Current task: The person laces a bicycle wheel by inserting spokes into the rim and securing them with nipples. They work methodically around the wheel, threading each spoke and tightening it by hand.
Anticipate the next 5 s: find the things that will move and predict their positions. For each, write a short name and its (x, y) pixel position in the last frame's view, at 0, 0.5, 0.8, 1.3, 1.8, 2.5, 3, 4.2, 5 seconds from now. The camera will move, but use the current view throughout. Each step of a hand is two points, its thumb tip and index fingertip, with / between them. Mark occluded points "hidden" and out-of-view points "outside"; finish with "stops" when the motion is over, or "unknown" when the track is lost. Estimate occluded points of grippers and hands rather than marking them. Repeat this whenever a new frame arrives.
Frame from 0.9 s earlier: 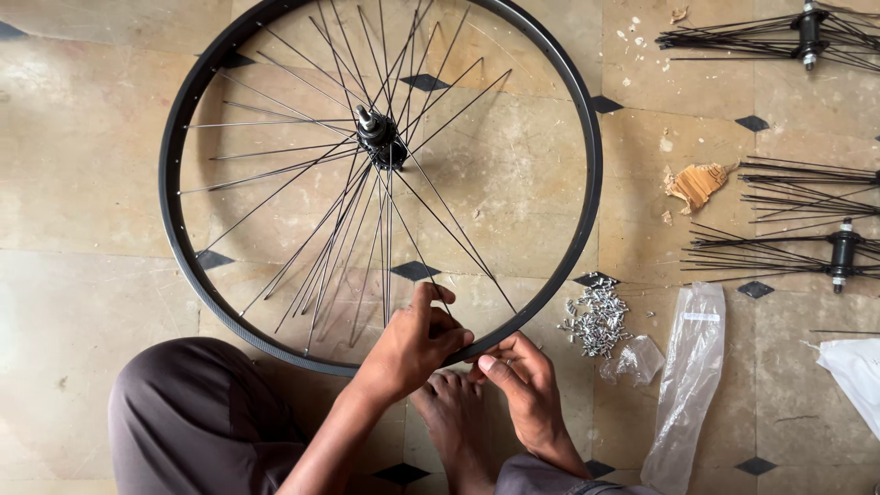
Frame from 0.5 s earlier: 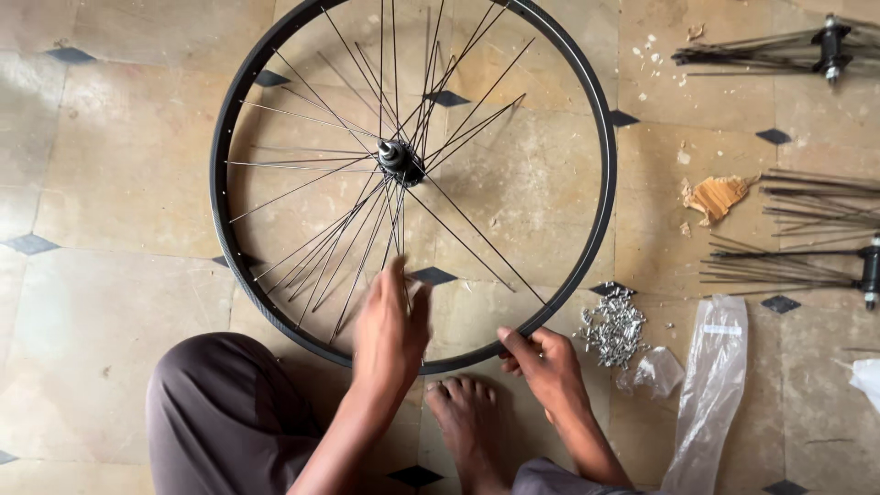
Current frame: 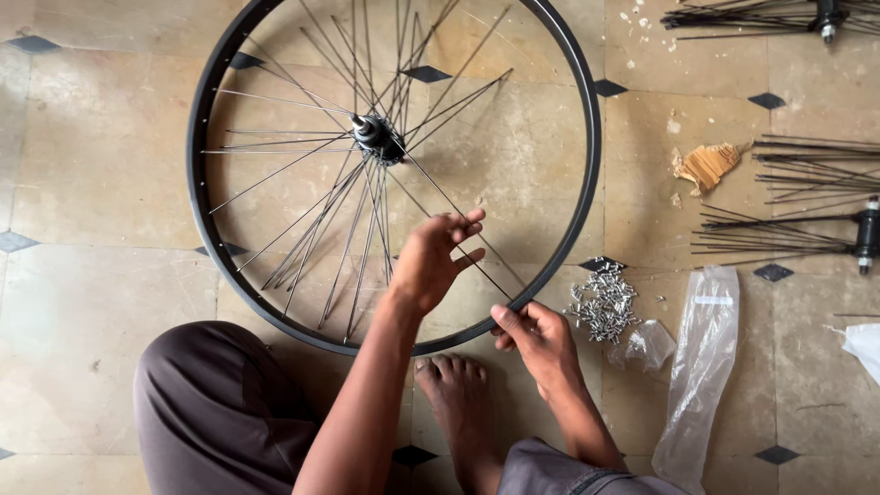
thin black spoke: (437, 223) (484, 158) (450, 215) (429, 234) (450, 228) (454, 229) stops
left hand: (450, 220)/(450, 234) (474, 166)/(486, 133) (505, 235)/(494, 237) (490, 327)/(500, 316) (495, 314)/(507, 313) (498, 302)/(507, 304) (504, 300)/(513, 296) stops
right hand: (498, 312)/(498, 323) (504, 305)/(500, 321) (534, 320)/(535, 323) (582, 322)/(583, 309) (599, 335)/(602, 318) (540, 352)/(539, 340) (521, 348)/(523, 335) (523, 343)/(530, 331) (520, 339)/(529, 332)

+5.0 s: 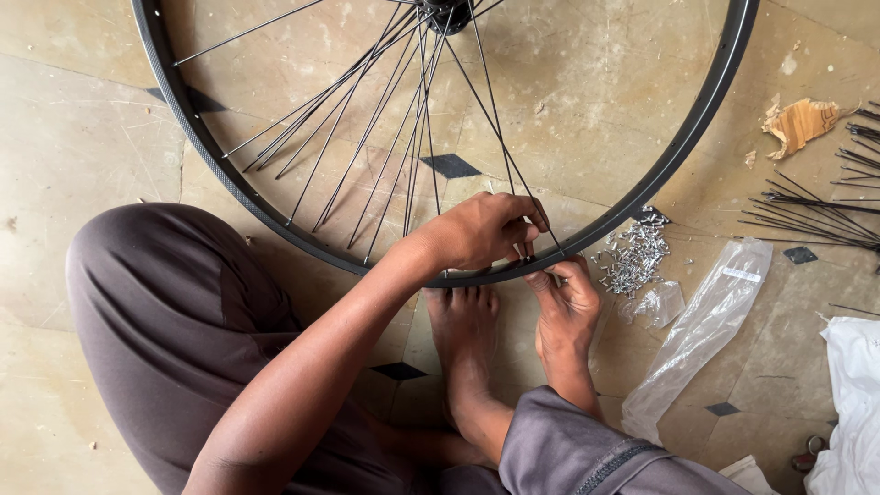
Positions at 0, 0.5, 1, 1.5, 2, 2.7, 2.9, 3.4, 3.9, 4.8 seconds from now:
black bicycle wheel with hub and spokes: (445, 14) (443, 14) (445, 16) (442, 13) (439, 13) (437, 4) outside outside outside (450, 1)
left hand: (534, 232)/(537, 229) (527, 252)/(529, 239) (532, 253)/(541, 237) (526, 247)/(533, 222) (521, 248)/(522, 231) (532, 249)/(539, 223) (534, 249)/(546, 228) (535, 262)/(551, 244) (483, 257)/(484, 255) (561, 216)/(561, 224)
right hand: (527, 271)/(537, 267) (528, 271)/(541, 259) (528, 272)/(538, 260) (529, 271)/(540, 258) (527, 271)/(537, 260) (532, 276)/(542, 263) (546, 281)/(557, 269) (549, 282)/(561, 268) (576, 256)/(588, 243) (603, 269)/(611, 255)

